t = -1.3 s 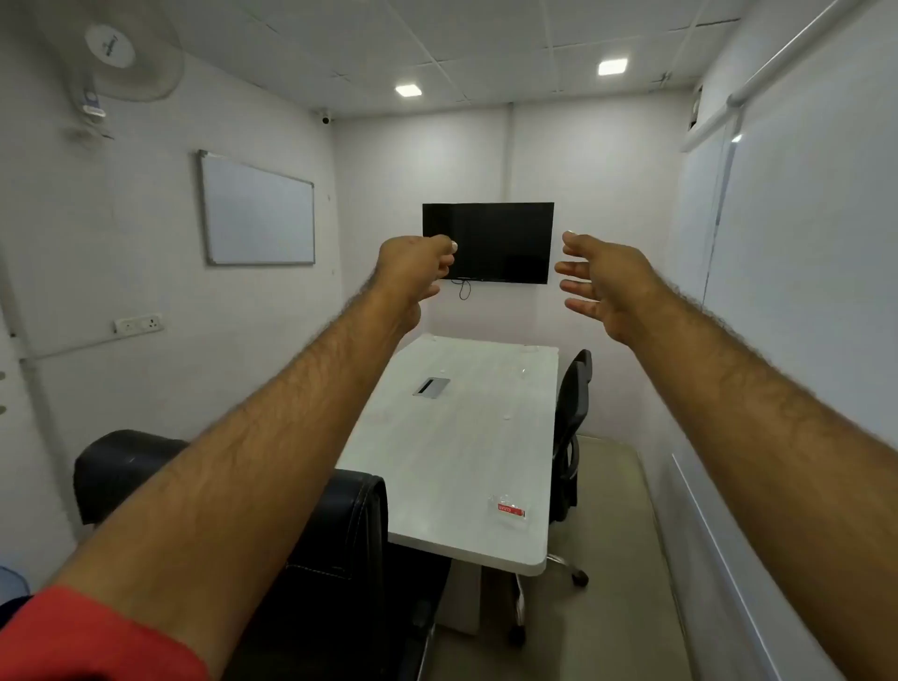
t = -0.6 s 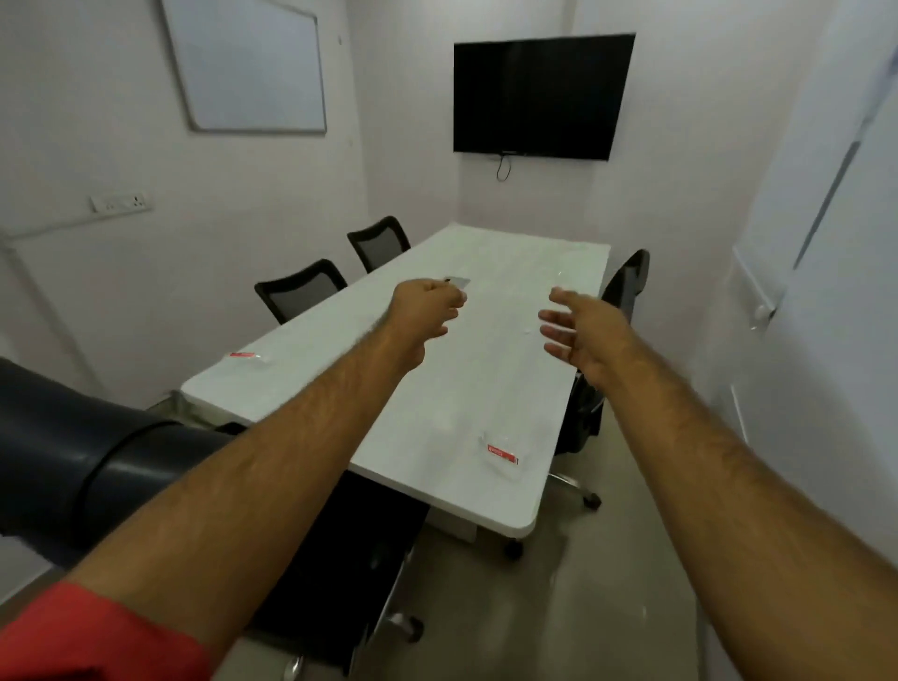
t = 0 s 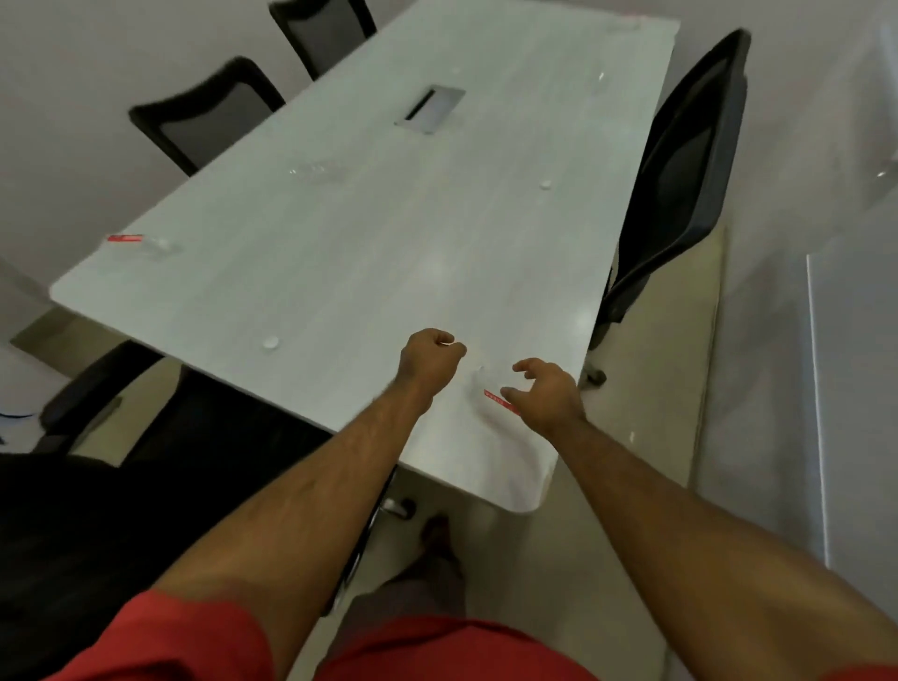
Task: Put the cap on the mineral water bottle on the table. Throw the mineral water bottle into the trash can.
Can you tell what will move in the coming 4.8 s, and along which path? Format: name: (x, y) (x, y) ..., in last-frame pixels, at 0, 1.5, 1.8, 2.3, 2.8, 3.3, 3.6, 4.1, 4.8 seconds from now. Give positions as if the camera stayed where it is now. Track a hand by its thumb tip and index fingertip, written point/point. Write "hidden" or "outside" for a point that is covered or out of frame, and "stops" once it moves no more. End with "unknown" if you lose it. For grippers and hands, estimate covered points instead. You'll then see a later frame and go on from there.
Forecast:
clear water bottle with red label: (497, 396) (400, 333) (447, 376) (456, 624) outside outside outside outside outside
white bottle cap: (271, 341) (326, 298) (395, 327) outside outside hidden hidden outside outside
left hand: (463, 348)/(453, 345) (356, 313)/(346, 312) (397, 339)/(399, 333) (399, 624)/(404, 609) outside unknown
right hand: (496, 387)/(515, 369) (382, 308)/(388, 317) (438, 359)/(438, 358) outside/(471, 637) outside unknown

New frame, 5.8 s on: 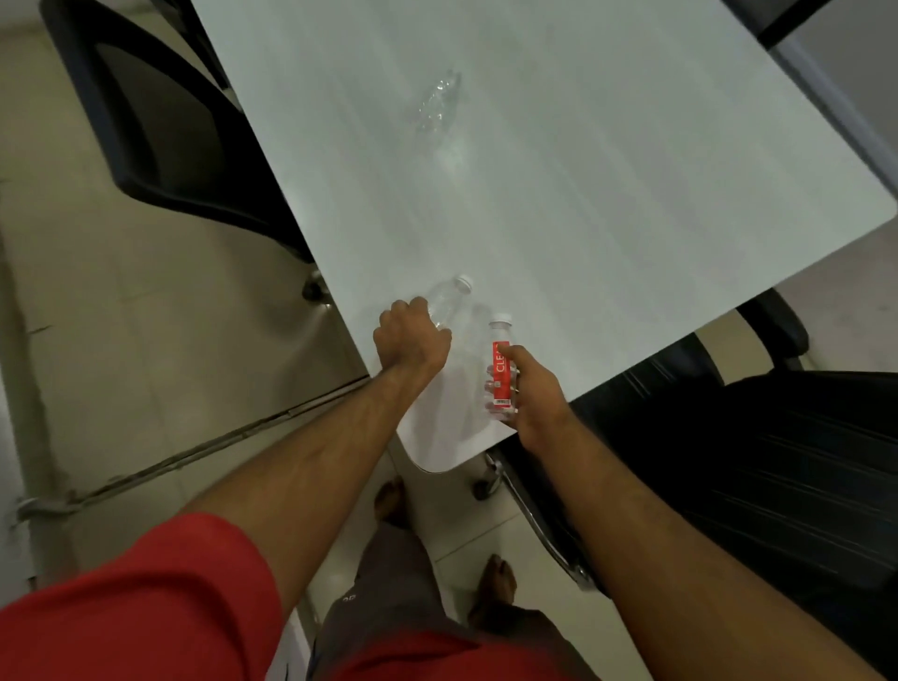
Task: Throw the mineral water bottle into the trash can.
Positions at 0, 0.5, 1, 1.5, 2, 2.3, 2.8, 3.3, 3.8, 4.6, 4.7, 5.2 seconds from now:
clear water bottle with red label: (501, 369) (521, 471) outside outside outside outside outside outside outside outside outside outside
white bottle cap: (501, 319) (515, 413) outside outside outside outside outside outside outside outside outside outside
capped clear water bottle with red label: (441, 306) (453, 471) outside outside outside outside outside outside outside hidden hidden hidden
left hand: (443, 328)/(419, 311) (447, 469)/(461, 462) outside outside outside outside outside outside outside outside outside outside
right hand: (502, 349)/(488, 362) (518, 453)/(505, 457) outside outside outside outside outside outside outside outside outside outside

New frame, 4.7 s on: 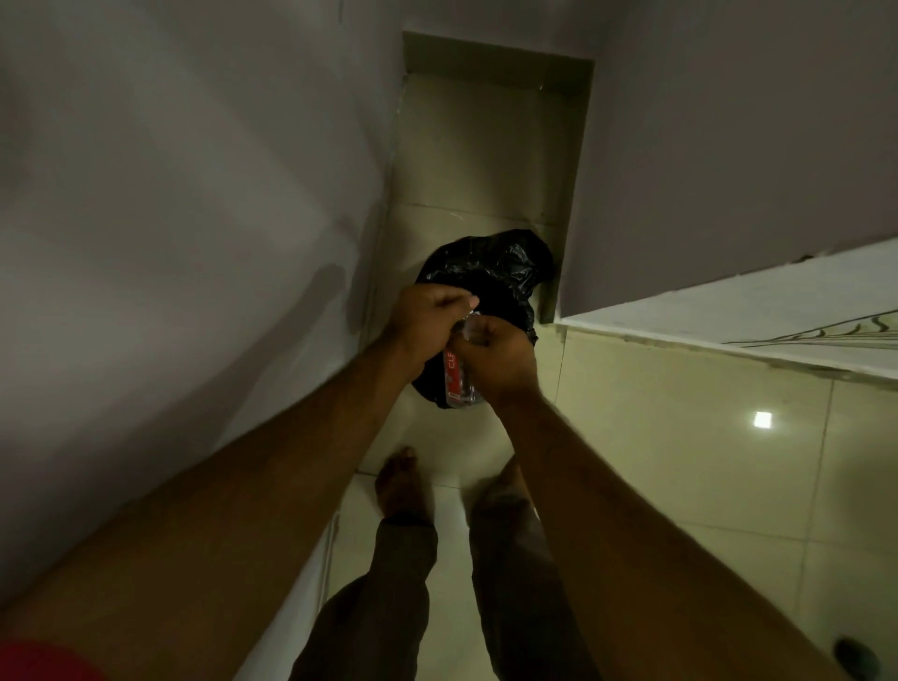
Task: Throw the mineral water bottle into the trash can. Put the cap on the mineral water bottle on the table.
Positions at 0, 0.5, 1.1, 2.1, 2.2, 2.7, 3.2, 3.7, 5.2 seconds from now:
clear water bottle with red label: (460, 365) (465, 377) (455, 333) hidden hidden hidden hidden hidden hidden
left hand: (473, 297)/(477, 298) (467, 316)/(475, 313) (474, 329)/(458, 336) unknown
right hand: (449, 332)/(456, 332) (456, 344)/(454, 352) (465, 307)/(465, 320) unknown

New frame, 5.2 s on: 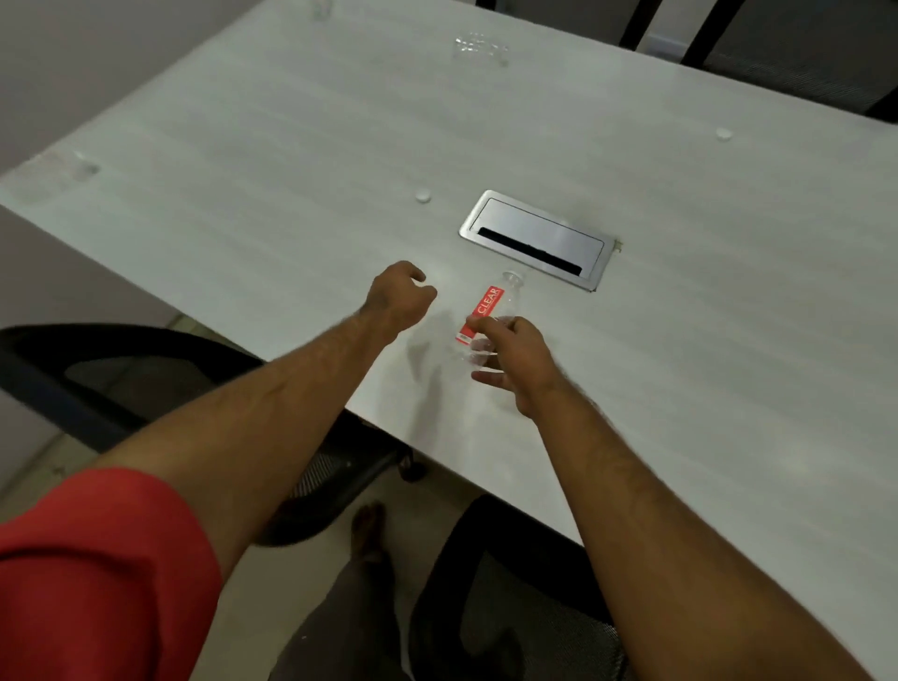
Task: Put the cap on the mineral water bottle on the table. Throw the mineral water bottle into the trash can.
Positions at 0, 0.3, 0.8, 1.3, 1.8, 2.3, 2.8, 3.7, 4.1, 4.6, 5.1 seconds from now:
clear water bottle with red label: (488, 315) (439, 262) (423, 268) (211, 292) outside outside outside outside (61, 172) (79, 176) (31, 405)
white bottle cap: (422, 195) (422, 195) (356, 208) (237, 230) outside outside outside outside (66, 134) (92, 129) outside
capped clear water bottle with red label: (53, 174) (53, 174) (53, 174) (53, 174) (53, 174) (53, 174) (53, 174) (58, 168) (60, 166) (71, 162) (53, 316)
left hand: (433, 291)/(423, 281) (411, 215)/(394, 193) (415, 242)/(415, 244) (212, 222)/(212, 221) outside outside outside outside (40, 160)/(47, 148) (51, 128)/(79, 141) outside/(59, 327)
right hand: (470, 321)/(484, 326) (413, 256)/(440, 256) (395, 260)/(428, 262) (143, 296)/(194, 285) outside outside outside outside (29, 136)/(53, 166) (43, 147)/(59, 163) outside

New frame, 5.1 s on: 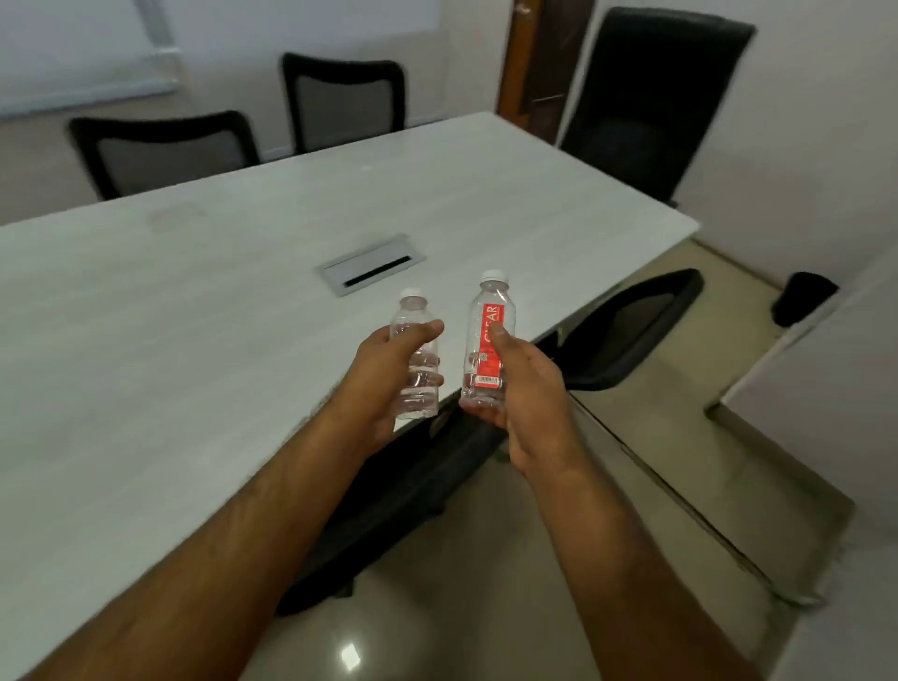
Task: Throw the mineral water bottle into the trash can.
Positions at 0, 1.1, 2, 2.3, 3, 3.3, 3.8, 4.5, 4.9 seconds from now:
clear water bottle with red label: (488, 344) (854, 225) (846, 154) (866, 159) (895, 185) (868, 226) (825, 280) hidden hidden
white bottle cap: (494, 277) (863, 197) (856, 139) (880, 148) outside (884, 231) (839, 286) hidden hidden
capped clear water bottle with red label: (414, 357) (797, 223) (814, 155) (842, 159) (881, 190) (871, 227) (830, 283) hidden hidden
left hand: (450, 323)/(443, 329) (812, 206)/(818, 213) (833, 144)/(824, 147) (855, 149)/(849, 151) (892, 178)/(888, 182) (877, 218)/(875, 220) (844, 275)/(828, 279) (881, 195)/(881, 204) (870, 117)/(873, 120)
right hand: (507, 326)/(497, 335) (862, 214)/(847, 226) (852, 146)/(847, 154) (870, 150)/(866, 161) outside/(895, 186) (870, 226)/(866, 227) (833, 276)/(822, 285) (883, 193)/(884, 194) (858, 105)/(856, 109)

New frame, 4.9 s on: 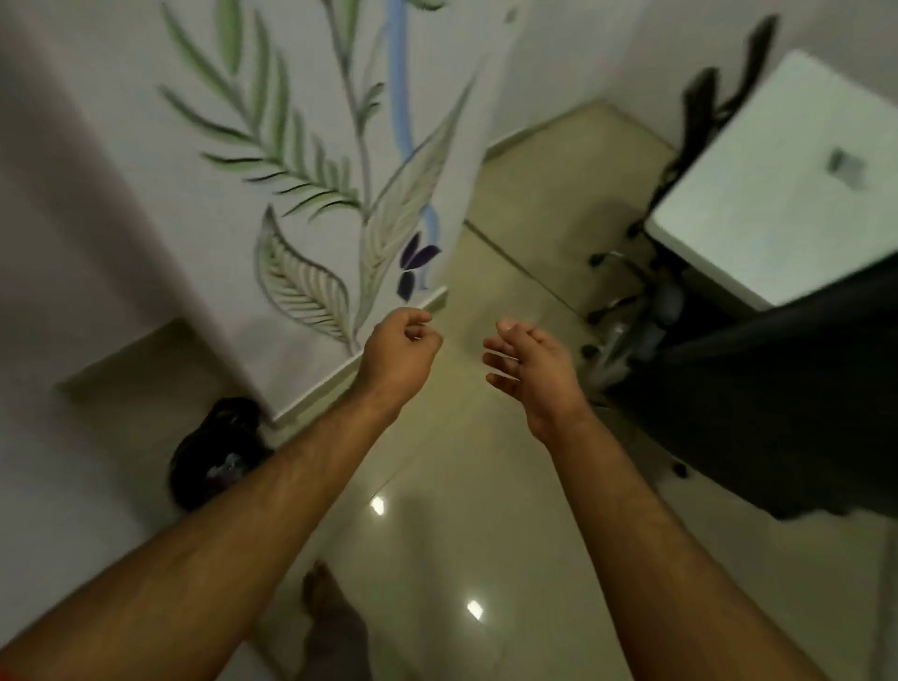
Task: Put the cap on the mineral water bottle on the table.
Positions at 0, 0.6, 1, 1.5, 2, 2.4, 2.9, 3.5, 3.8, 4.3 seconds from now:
left hand: (436, 332)/(433, 317) outside outside outside outside outside outside outside outside outside
right hand: (500, 327)/(496, 329) outside outside outside outside outside outside outside outside outside

